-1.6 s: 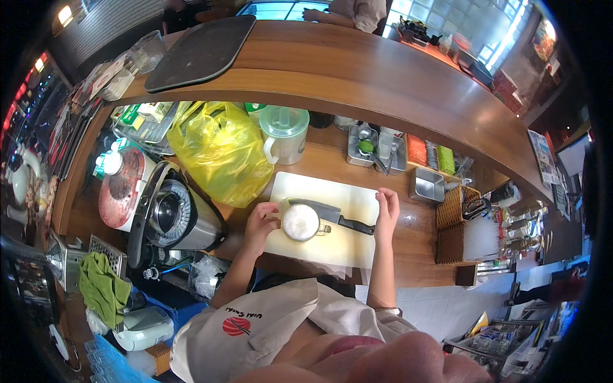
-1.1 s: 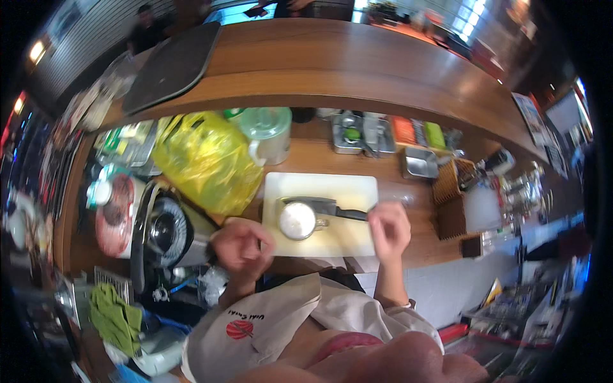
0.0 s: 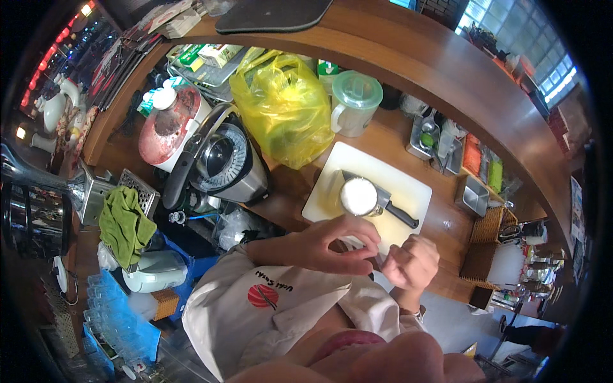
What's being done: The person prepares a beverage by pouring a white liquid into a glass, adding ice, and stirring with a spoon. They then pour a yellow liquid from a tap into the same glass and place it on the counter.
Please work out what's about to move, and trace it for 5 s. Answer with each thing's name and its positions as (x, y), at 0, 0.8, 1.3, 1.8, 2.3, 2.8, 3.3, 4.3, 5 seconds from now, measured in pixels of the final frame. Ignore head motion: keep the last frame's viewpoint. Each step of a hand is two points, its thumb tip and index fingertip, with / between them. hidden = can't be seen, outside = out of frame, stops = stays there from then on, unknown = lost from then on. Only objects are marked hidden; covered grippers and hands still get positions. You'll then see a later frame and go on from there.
glass beer mug with foam: (357, 196) (357, 196) (357, 196) (354, 196) (335, 191) (340, 194) (351, 201) (357, 198) (357, 198)
left hand: (363, 276)/(378, 240) (364, 278)/(381, 247) (351, 251)/(361, 244) (340, 223)/(341, 177) (337, 213)/(337, 191) (336, 217)/(339, 188) (349, 223)/(347, 185) (353, 227)/(354, 175) (357, 221)/(360, 170)
right hand: (388, 247)/(393, 252) (377, 260)/(387, 259) (390, 267)/(400, 269) (406, 221)/(409, 223) (390, 219)/(392, 219) (355, 228)/(357, 218) (342, 262)/(333, 252) stops

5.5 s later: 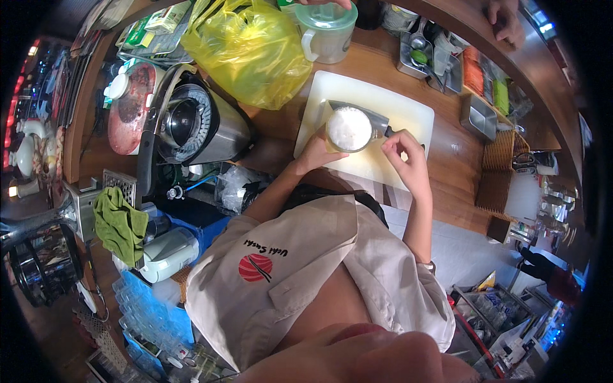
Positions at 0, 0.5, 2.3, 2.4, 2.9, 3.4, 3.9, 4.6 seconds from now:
glass beer mug with foam: (348, 130) (349, 129) (349, 130) (349, 130) (348, 129) (349, 130) (397, 91) (403, 83)
left hand: (346, 157)/(340, 119) (351, 154)/(347, 121) (353, 152)/(351, 126) (353, 152)/(350, 126) (351, 151)/(348, 124) (352, 153)/(347, 125) (390, 137)/(374, 92) (399, 139)/(388, 87)
right hand: (383, 152)/(384, 147) (368, 144)/(371, 129) (367, 131)/(367, 137) (366, 131)/(367, 137) (366, 132)/(367, 138) (366, 131)/(367, 137) (411, 104)/(407, 104) (489, 109)/(487, 101)

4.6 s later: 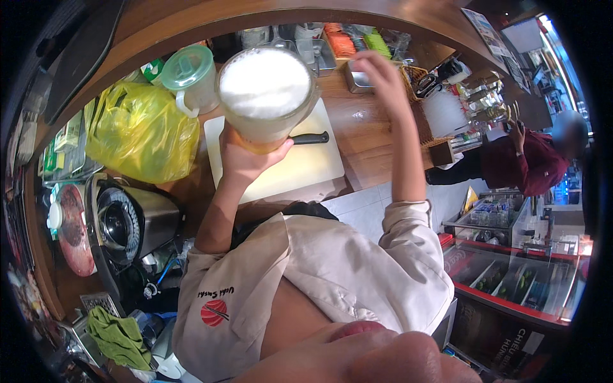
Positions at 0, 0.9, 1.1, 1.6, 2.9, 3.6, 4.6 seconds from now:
glass beer mug with foam: (265, 96) (283, 109) (298, 124) (360, 101) (339, 116) (415, 172) (447, 351)
long metal spoon: hidden hidden hidden hidden hidden (489, 220) outside
left hand: (288, 144)/(255, 107) (305, 147)/(291, 107) (314, 151)/(305, 119) (391, 111)/(370, 83) (374, 131)/(355, 104) (407, 203)/(428, 184) (435, 353)/(450, 349)
right hand: (358, 65)/(353, 60) (453, 75)/(446, 73) (444, 90)/(437, 80) (443, 93)/(437, 87) (430, 98)/(426, 97) (502, 242)/(503, 242) outside

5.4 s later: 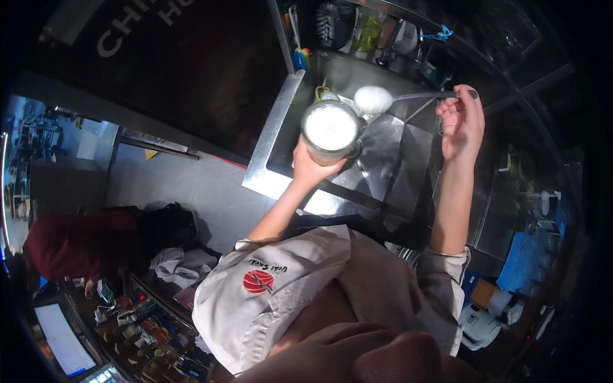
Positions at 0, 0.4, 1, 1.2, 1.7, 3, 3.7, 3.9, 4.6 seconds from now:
glass beer mug with foam: (330, 131) (301, 132) (330, 133) (339, 130) (343, 130) (311, 120) (347, 122) (349, 124) (330, 121)
long metal spoon: (414, 96) (430, 95) (453, 95) (428, 99) (393, 116) (395, 128) (392, 98) (387, 97) (418, 109)
left hand: (342, 161)/(319, 128) (325, 158)/(311, 141) (339, 159)/(318, 130) (343, 156)/(328, 131) (346, 155)/(326, 124) (326, 148)/(305, 120) (348, 153)/(330, 119) (349, 153)/(331, 118) (338, 149)/(315, 119)
right hand: (467, 90)/(458, 87) (390, 151)/(388, 149) (505, 104)/(501, 99) (492, 91)/(485, 82) (429, 96)/(422, 99) (411, 135)/(411, 133) (432, 94)/(428, 85) (424, 82)/(418, 78) (462, 104)/(457, 102)

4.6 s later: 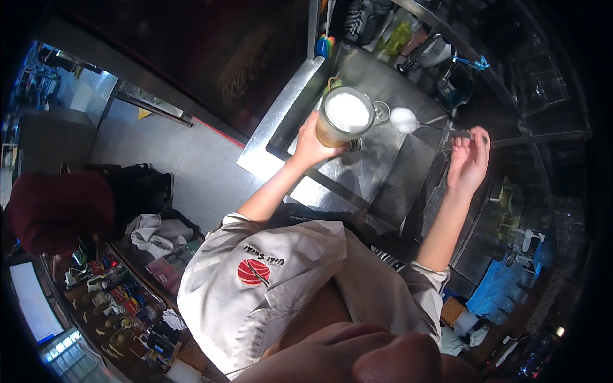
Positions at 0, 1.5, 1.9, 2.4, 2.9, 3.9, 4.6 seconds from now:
glass beer mug with foam: (345, 116) (355, 124) (352, 123) (328, 105) (341, 107) (367, 110) (334, 102)
long metal spoon: (436, 126) (415, 137) (409, 127) (421, 149) (452, 146) (420, 112) (446, 139)
left hand: (346, 146)/(329, 111) (349, 150)/(337, 114) (348, 150)/(336, 115) (337, 137)/(322, 106) (347, 139)/(334, 101) (361, 142)/(347, 104) (342, 135)/(323, 101)
right hand: (479, 135)/(475, 131) (451, 131)/(447, 130) (458, 130)/(453, 126) (441, 173)/(442, 171) (477, 173)/(480, 168) (464, 111)/(457, 107) (483, 160)/(481, 156)

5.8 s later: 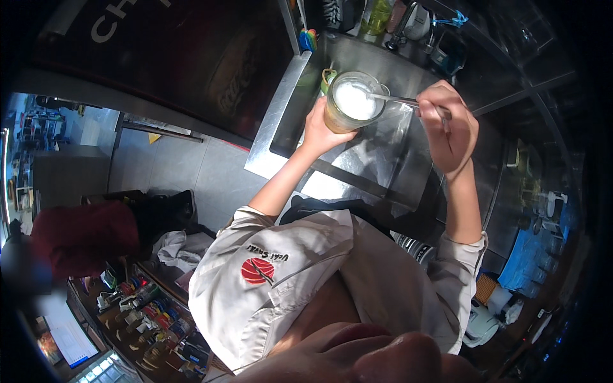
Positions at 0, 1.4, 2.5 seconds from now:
glass beer mug with foam: (353, 101) (310, 93) (228, 169)
left hand: (356, 131)/(336, 97) (330, 124)/(305, 97) (286, 171)/(252, 152)
right hand: (429, 99)/(427, 100) (389, 139)/(389, 135) (389, 92)/(389, 86)

